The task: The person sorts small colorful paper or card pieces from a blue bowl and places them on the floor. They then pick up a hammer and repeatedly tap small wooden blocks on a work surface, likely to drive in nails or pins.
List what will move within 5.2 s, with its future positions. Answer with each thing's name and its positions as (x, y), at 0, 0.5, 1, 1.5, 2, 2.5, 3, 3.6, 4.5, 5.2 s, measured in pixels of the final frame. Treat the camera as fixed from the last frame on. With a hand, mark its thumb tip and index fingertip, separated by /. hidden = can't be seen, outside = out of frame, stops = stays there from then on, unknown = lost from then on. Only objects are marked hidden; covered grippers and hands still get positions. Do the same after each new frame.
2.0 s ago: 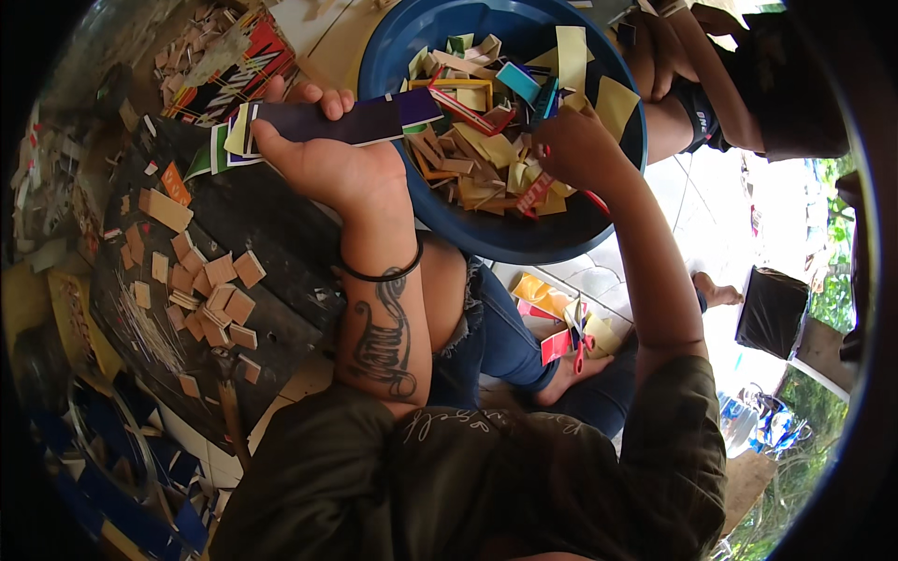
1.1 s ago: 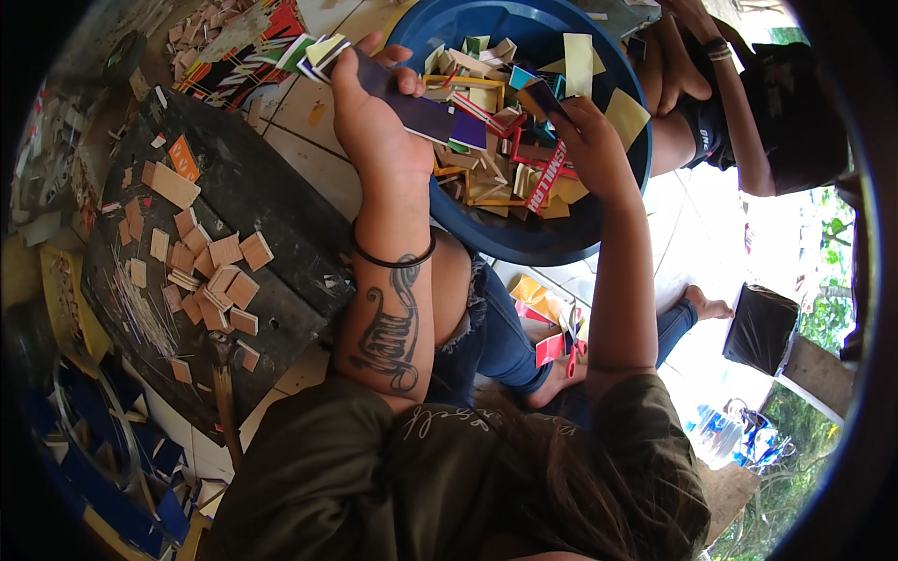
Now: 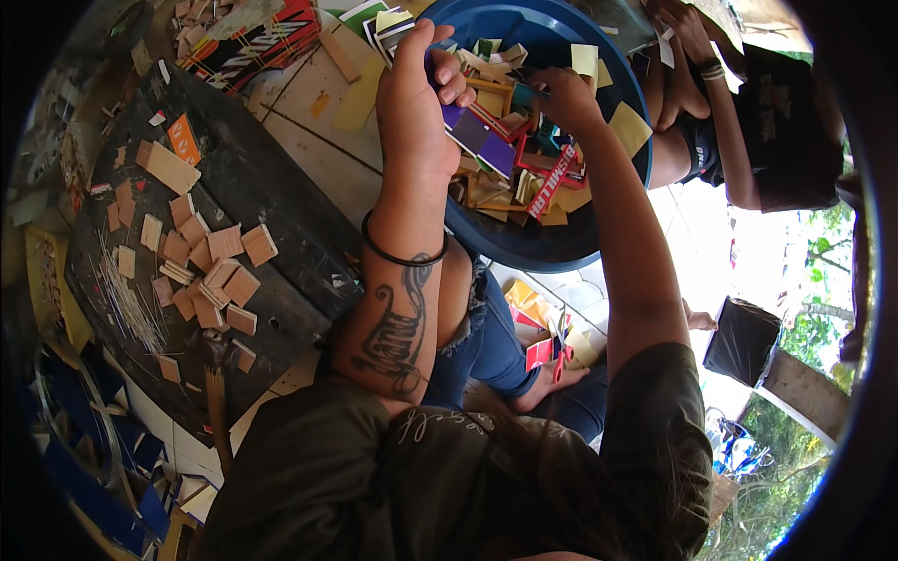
stack of plain colored cards: (446, 95) (450, 99) (462, 94) (465, 99) (486, 113) (469, 94) (450, 98) (408, 85) (377, 98) (374, 96)
small teal card: (526, 93) (546, 61) (464, 91) hidden hidden hidden hidden hidden hidden hidden
small orange-yellow card: hidden hidden hidden (571, 84) (540, 63) (467, 82) (438, 76) hidden hidden hidden
navy card strip with yellow backing: hidden hidden hidden hidden hidden hidden (552, 62) (415, 83) (367, 94) (363, 93)
left hand: (420, 28)/(450, 35) (435, 25)/(459, 36) (443, 39)/(466, 32) (453, 31)/(488, 49) (517, 46)/(522, 70) (445, 45)/(480, 44) (424, 38)/(463, 43) (392, 51)/(405, 36) (311, 72)/(352, 45) (305, 72)/(344, 43)
right hand: (536, 106)/(531, 78) (552, 60)/(556, 51) (524, 87)/(540, 73) (571, 90)/(566, 89) (518, 65)/(523, 47) (513, 69)/(526, 30) (555, 68)/(562, 63) (527, 72)/(508, 53) (512, 120)/(515, 91) (536, 141)/(534, 122)

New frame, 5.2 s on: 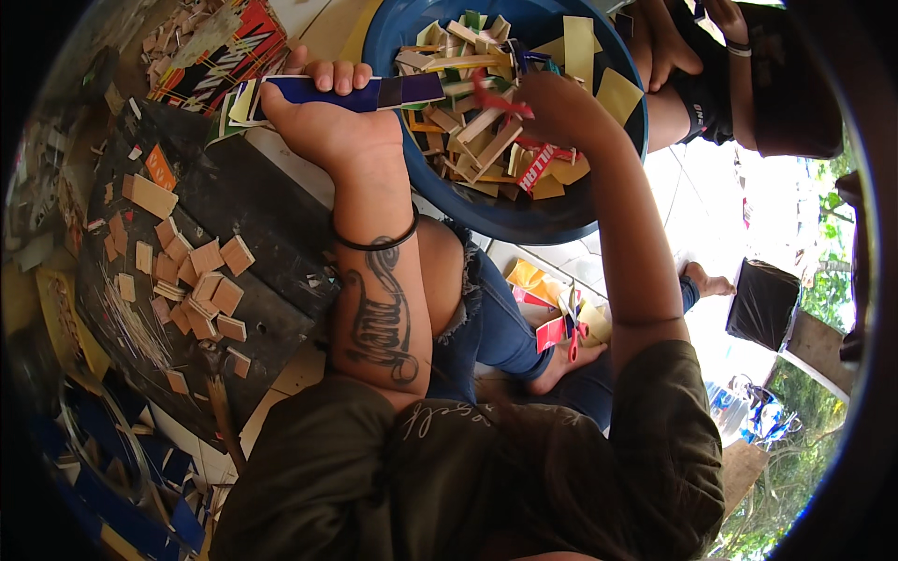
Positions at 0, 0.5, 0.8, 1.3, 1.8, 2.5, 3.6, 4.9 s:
stack of plain colored cards: (337, 94) (337, 95) (335, 96) (339, 95) (339, 94) (325, 99) (467, 90) (407, 72)
navy card strip with yellow backing: (326, 93) (323, 94) (324, 94) (328, 94) (328, 94) (319, 100) (469, 80) hidden
wide teal card: hidden hidden hidden hidden hidden hidden (546, 180) (391, 65)
left hand: (266, 83)/(298, 49) (267, 84)/(297, 55) (266, 84)/(299, 53) (270, 82)/(301, 51) (269, 81)/(302, 51) (261, 76)/(283, 60) (468, 27)/(516, 55) (394, 31)/(425, 26)
right hand: (519, 114)/(516, 95) (454, 105)/(450, 93) (481, 119)/(485, 122) (507, 138)/(484, 129) (467, 81)/(465, 81) (428, 125)/(423, 89) (575, 136)/(587, 99) (549, 169)/(572, 142)

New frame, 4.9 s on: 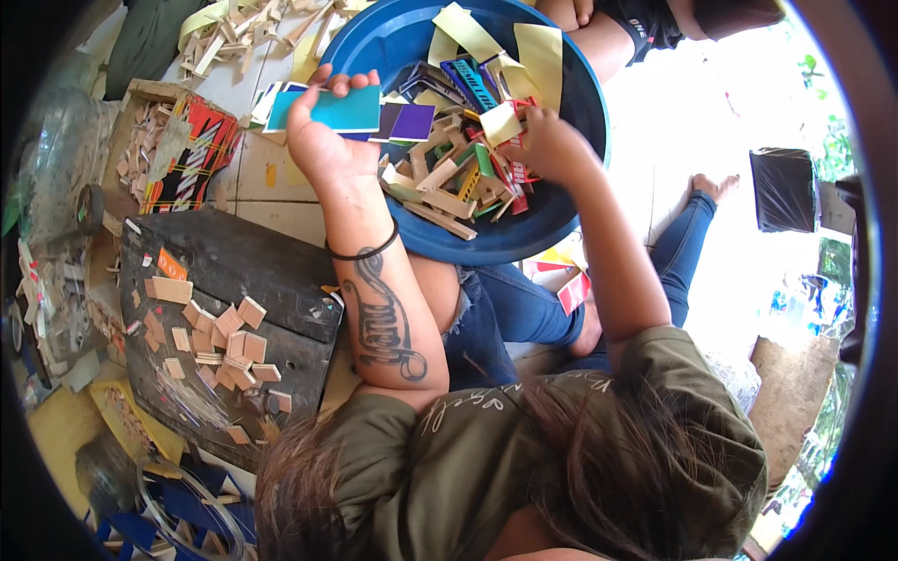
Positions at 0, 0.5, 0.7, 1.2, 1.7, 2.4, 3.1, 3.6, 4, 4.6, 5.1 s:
stack of plain colored cards: (340, 112) (341, 113) (341, 115) (338, 115) (335, 116) (312, 123) (314, 122) (315, 116) (560, 178) (615, 225) (636, 208)
wide teal card: (328, 109) (329, 111) (330, 112) (329, 112) (324, 114) (299, 125) (302, 122) (302, 114) (530, 142) (612, 218) (621, 220)
pale yellow backing paper: (539, 63) (529, 60) (484, 40) (472, 45) (481, 50) (409, 72) (409, 72) (409, 72) hidden hidden hidden
left hand: (313, 83)/(336, 67) (297, 92)/(331, 73) (297, 91)/(332, 73) (295, 94)/(329, 75) (290, 96)/(325, 77) (259, 121)/(280, 92) (263, 117)/(287, 90) (265, 89)/(293, 65) (544, 98)/(580, 124) (577, 254)/(581, 217) (552, 229)/(547, 199)
right hand: (509, 141)/(522, 106) (517, 114)/(539, 94) (502, 95)/(512, 76) (500, 88)/(510, 56) (515, 71)/(530, 12) (542, 36)/(546, 34) (450, 108)/(435, 84) (620, 123)/(627, 97) (680, 255)/(669, 242) (615, 229)/(609, 227) (618, 201)/(638, 188)

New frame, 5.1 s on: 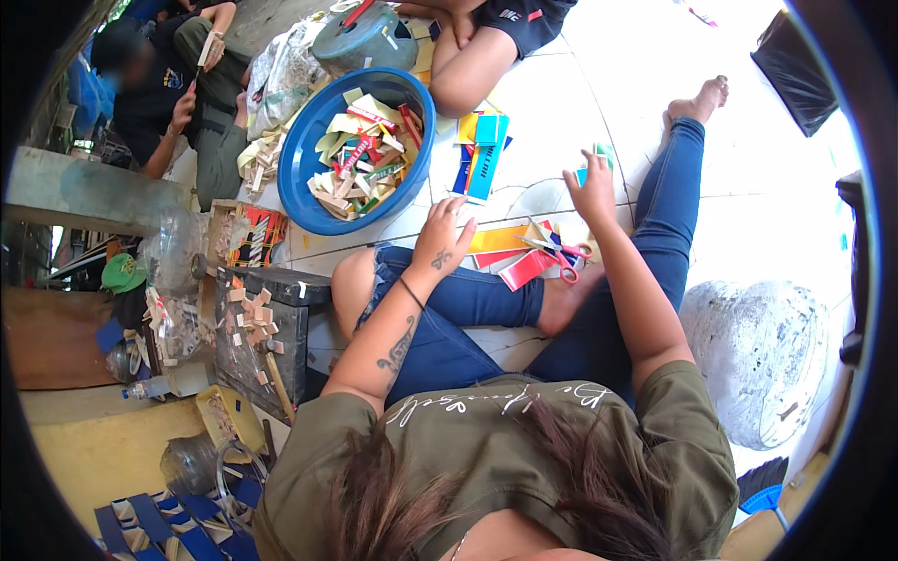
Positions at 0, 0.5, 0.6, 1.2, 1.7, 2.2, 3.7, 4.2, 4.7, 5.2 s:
left hand: (472, 220)/(462, 198) (472, 137)/(453, 142) (475, 131)/(459, 138) (474, 144)/(469, 143) (473, 144)/(468, 144) (478, 144)/(468, 148) (487, 148)/(479, 148) (486, 155)/(478, 155) (485, 159)/(476, 159) (484, 148)/(473, 147)
right hand: (566, 173)/(586, 151) (501, 150)/(519, 153) (499, 146)/(516, 150) (485, 149)/(512, 139) (491, 147)/(520, 145) (503, 148)/(521, 156) (490, 156)/(512, 160) (492, 148)/(510, 154) (490, 148)/(508, 156) (500, 158)/(504, 159)

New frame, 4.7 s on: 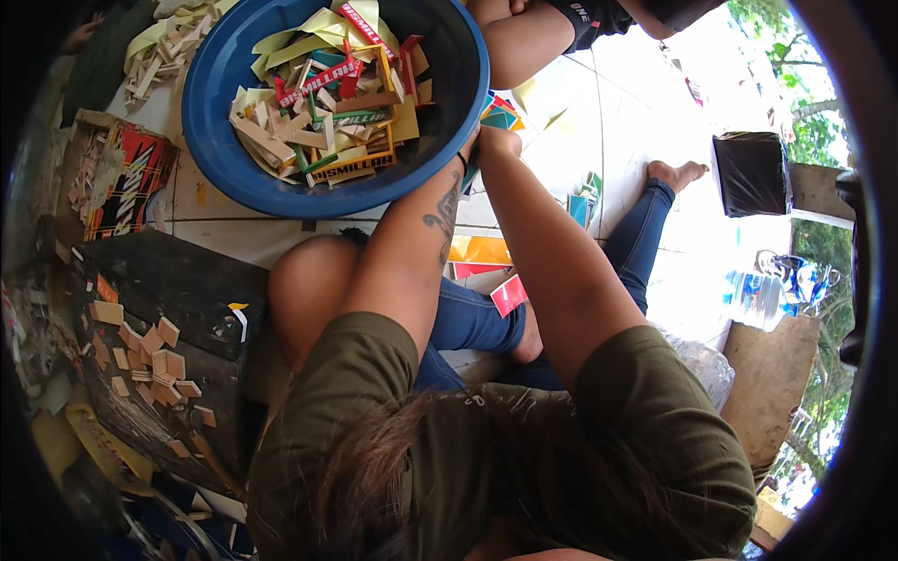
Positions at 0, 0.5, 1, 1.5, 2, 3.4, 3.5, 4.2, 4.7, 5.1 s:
stack of printed teal and red stickers: (491, 123) (484, 133) (477, 135) (454, 142) (450, 141) (456, 151) (464, 159) (523, 187) (521, 182) (539, 183)
left hand: (472, 138)/(455, 130) (470, 122)/(452, 114) (458, 103)/(442, 95) (452, 123)/(431, 109) (456, 129)/(423, 111) (449, 127)/(433, 127) (447, 122)/(434, 123) (461, 148)/(439, 122) (490, 137)/(489, 134) (538, 152)/(541, 146)
right hand: (473, 124)/(485, 138) (479, 139)/(480, 140) (482, 134)/(478, 136) (477, 129)/(468, 135) (469, 126)/(457, 132) (464, 135)/(468, 138) (474, 140)/(475, 140) (529, 166)/(526, 167) (527, 161)/(523, 158) (536, 157)/(530, 149)

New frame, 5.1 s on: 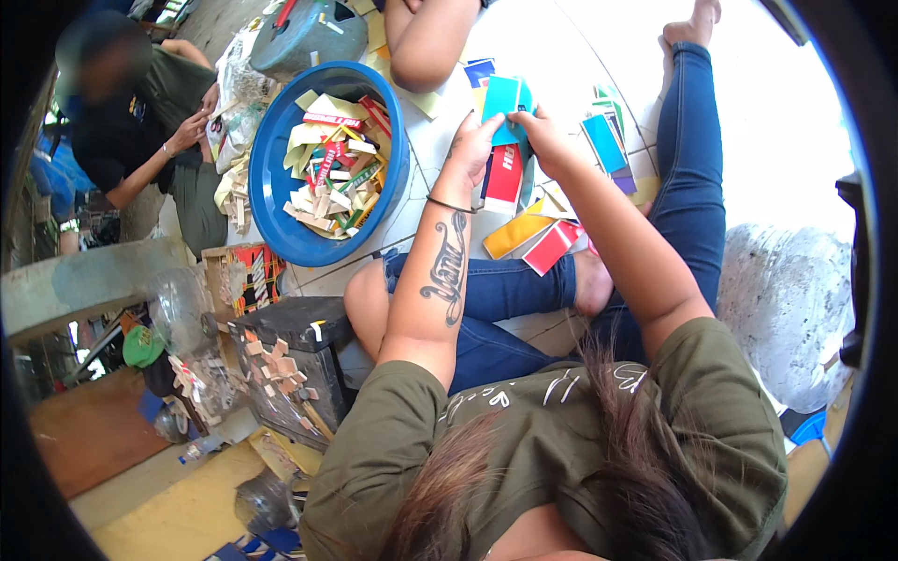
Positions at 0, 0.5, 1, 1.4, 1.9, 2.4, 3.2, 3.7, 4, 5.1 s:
stack of printed teal and red stickers: (507, 140) (480, 150) (416, 127) (337, 70) (312, 19) (309, 9) (304, 16) (279, 36) stops
left hand: (498, 112)/(506, 103) (463, 140)/(463, 119) (378, 129)/(384, 112) (328, 180)/(332, 163) (320, 180)/(320, 170) (345, 169)/(344, 160) (349, 168)/(346, 159) (352, 152)/(338, 144) (423, 157)/(400, 140) (433, 377)/(402, 353)
right hand: (509, 115)/(512, 108) (477, 132)/(474, 124) (392, 126)/(391, 116) (310, 64)/(312, 62) (295, 10)/(297, 11) (296, 3)/outside outside (498, 53)/(473, 7) (676, 169)/(686, 129) (645, 135)/(654, 106)

